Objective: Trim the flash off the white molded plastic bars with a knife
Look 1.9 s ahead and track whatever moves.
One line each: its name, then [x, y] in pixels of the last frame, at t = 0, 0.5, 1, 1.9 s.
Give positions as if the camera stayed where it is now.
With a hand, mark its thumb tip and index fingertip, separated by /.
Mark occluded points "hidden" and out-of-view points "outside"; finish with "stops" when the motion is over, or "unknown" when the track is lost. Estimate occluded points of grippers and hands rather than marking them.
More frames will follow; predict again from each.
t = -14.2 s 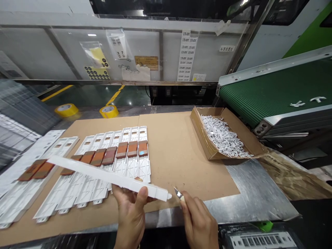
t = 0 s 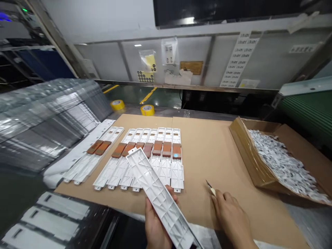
long white ribbed plastic bar: [161, 199] [116, 186] [78, 175] [103, 164]
orange-brown weight block: [119, 150] [119, 150] [119, 150] [117, 132]

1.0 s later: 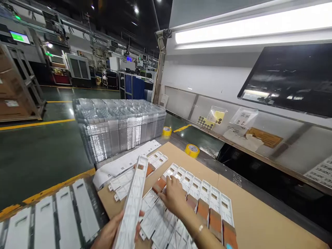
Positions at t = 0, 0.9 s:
long white ribbed plastic bar: [132, 204] [144, 197]
orange-brown weight block: [159, 185] [171, 169]
left hand: [131, 209]/[140, 211] [145, 186]/[151, 193]
right hand: [162, 195]/[167, 178] [164, 177]/[166, 167]

